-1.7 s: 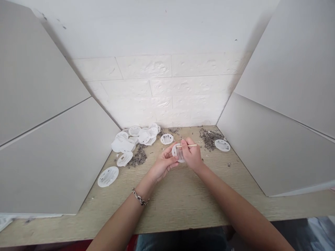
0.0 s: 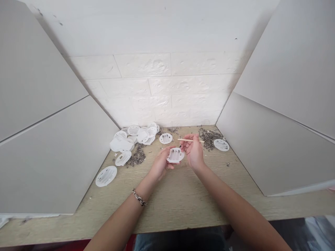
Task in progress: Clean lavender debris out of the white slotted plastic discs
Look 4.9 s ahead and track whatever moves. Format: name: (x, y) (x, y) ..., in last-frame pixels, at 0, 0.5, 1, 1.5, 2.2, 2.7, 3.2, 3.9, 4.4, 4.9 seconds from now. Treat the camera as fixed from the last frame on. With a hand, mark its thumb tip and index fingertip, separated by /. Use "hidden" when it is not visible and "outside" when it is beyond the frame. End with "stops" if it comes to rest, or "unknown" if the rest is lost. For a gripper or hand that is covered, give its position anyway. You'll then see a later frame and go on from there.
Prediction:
thin wooden stick: (191, 141) (189, 142) (187, 137) (185, 139) (181, 143) (182, 144) (191, 138) (183, 141) (195, 137) (202, 132)
white slotted plastic disc: (175, 155) (176, 158) (175, 154) (175, 153) (173, 153) (173, 152) (174, 151) (174, 152) (173, 159) (174, 163)
left hand: (172, 150)/(176, 147) (175, 152)/(177, 150) (176, 151)/(175, 148) (179, 154)/(175, 143) (181, 155)/(175, 144) (179, 156)/(174, 143) (176, 153)/(172, 142) (177, 154)/(173, 144) (176, 155)/(175, 150) (171, 155)/(173, 155)
right hand: (196, 132)/(186, 138) (194, 133)/(183, 139) (186, 134)/(185, 136) (180, 138)/(175, 141) (176, 145)/(175, 148) (176, 145)/(176, 148) (187, 136)/(185, 141) (180, 141)/(179, 145) (192, 133)/(189, 138) (198, 134)/(196, 134)

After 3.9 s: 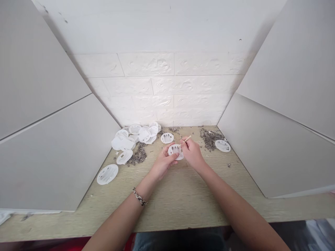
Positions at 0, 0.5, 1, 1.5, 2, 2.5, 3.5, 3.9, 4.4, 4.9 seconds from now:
thin wooden stick: (185, 141) (197, 137) (204, 132) (177, 142) (167, 146) (182, 152) (189, 144) (190, 145) (194, 143) (193, 145)
white slotted plastic disc: (176, 151) (175, 159) (176, 162) (173, 164) stops
white slotted plastic disc: (167, 138) (167, 138) (167, 138) (167, 138) (167, 138) (172, 144) (179, 153) stops
left hand: (179, 154)/(175, 144) (177, 155)/(176, 150) (172, 155)/(174, 155) (169, 153)/(169, 161) (168, 153)/(169, 158) (170, 147)/(169, 138) (181, 156)/(178, 144) stops
right hand: (182, 141)/(181, 145) (195, 133)/(191, 138) (200, 134)/(197, 134) (177, 143)/(173, 140) (173, 144)/(171, 144) (177, 154)/(173, 153) (182, 139)/(179, 147) (181, 141)/(179, 148) (188, 135)/(185, 145) (186, 138)/(185, 147)

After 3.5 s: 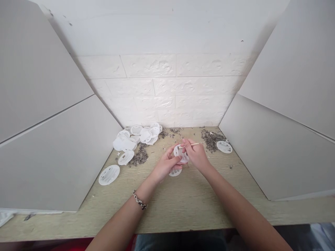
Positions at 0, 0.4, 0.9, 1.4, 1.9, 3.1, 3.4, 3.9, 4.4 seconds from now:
thin wooden stick: (191, 145) (191, 146) (196, 144) (195, 146) (211, 137) (199, 152) (204, 141) (193, 147) (198, 144)
white slotted plastic disc: (181, 154) (181, 155) (181, 153) (182, 153) (175, 154) (190, 172) stops
white slotted plastic disc: (126, 158) (126, 158) (126, 158) (126, 158) (126, 158) (130, 153) (140, 144) (182, 152) (182, 148)
left hand: (182, 157)/(179, 145) (184, 158)/(179, 144) (184, 156)/(179, 144) (184, 158)/(178, 144) (177, 152)/(173, 147) (134, 156)/(131, 160) (148, 143)/(145, 146) (174, 151)/(175, 151) (179, 153)/(174, 144)
right hand: (183, 140)/(180, 148) (183, 142)/(181, 149) (190, 136)/(187, 146) (187, 139)/(186, 148) (206, 130)/(201, 137) (191, 154)/(192, 158) (200, 139)/(193, 140) (181, 147)/(178, 154) (184, 145)/(181, 143)

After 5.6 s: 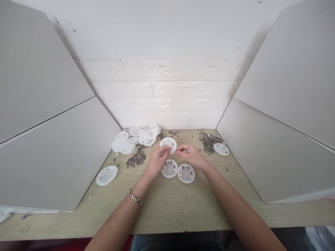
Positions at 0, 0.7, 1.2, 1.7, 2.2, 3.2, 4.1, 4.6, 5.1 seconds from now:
thin wooden stick: (187, 149) (186, 152) (183, 156) (182, 148) (187, 149) (198, 150) (191, 150) (191, 152) (190, 148)
white slotted plastic disc: (168, 146) (174, 150) (172, 151) (177, 154) (177, 154) (180, 157) stops
left hand: (169, 151)/(171, 149) (174, 156)/(177, 157) (173, 156)/(177, 157) (179, 159)/(174, 145) (182, 160)/(178, 147) (184, 162)/(178, 151) (184, 164)/(183, 152) stops
right hand: (177, 152)/(177, 154) (175, 156)/(179, 160) (174, 157)/(173, 157) (179, 149)/(177, 149) (179, 150)/(177, 149) (196, 141)/(186, 149) (184, 142)/(183, 153) (183, 143)/(184, 155) (182, 149)/(184, 152)

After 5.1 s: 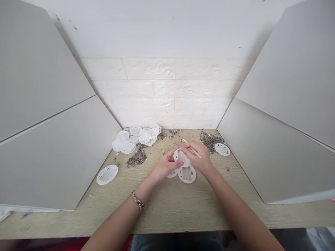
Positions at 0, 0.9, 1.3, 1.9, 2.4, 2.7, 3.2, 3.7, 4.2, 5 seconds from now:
thin wooden stick: (192, 148) (187, 153) (187, 154) (186, 156) (183, 156) (183, 153) (183, 155) (187, 153) (188, 154) (186, 156)
left hand: (185, 163)/(184, 149) (185, 165)/(180, 145) (185, 165)/(178, 145) (184, 165)/(179, 145) (183, 165)/(179, 146) (185, 164)/(182, 147) (184, 163)/(180, 146) (184, 164)/(181, 147) (185, 165)/(184, 150) (185, 166)/(184, 158)
right hand: (184, 148)/(185, 152) (182, 153)/(181, 156) (182, 153)/(181, 156) (181, 155)/(179, 157) (179, 155)/(178, 158) (180, 152)/(180, 156) stops

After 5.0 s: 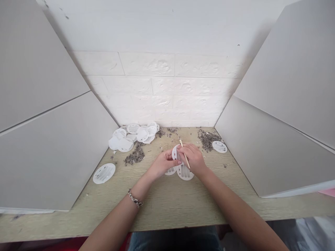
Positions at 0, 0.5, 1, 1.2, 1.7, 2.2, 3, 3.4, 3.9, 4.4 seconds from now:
left hand: (184, 163)/(183, 155) (184, 163)/(183, 156) (183, 162)/(183, 154) (183, 162)/(184, 151) (182, 161)/(172, 142) (183, 162)/(174, 142) (183, 163)/(177, 142) (183, 164)/(180, 144) stops

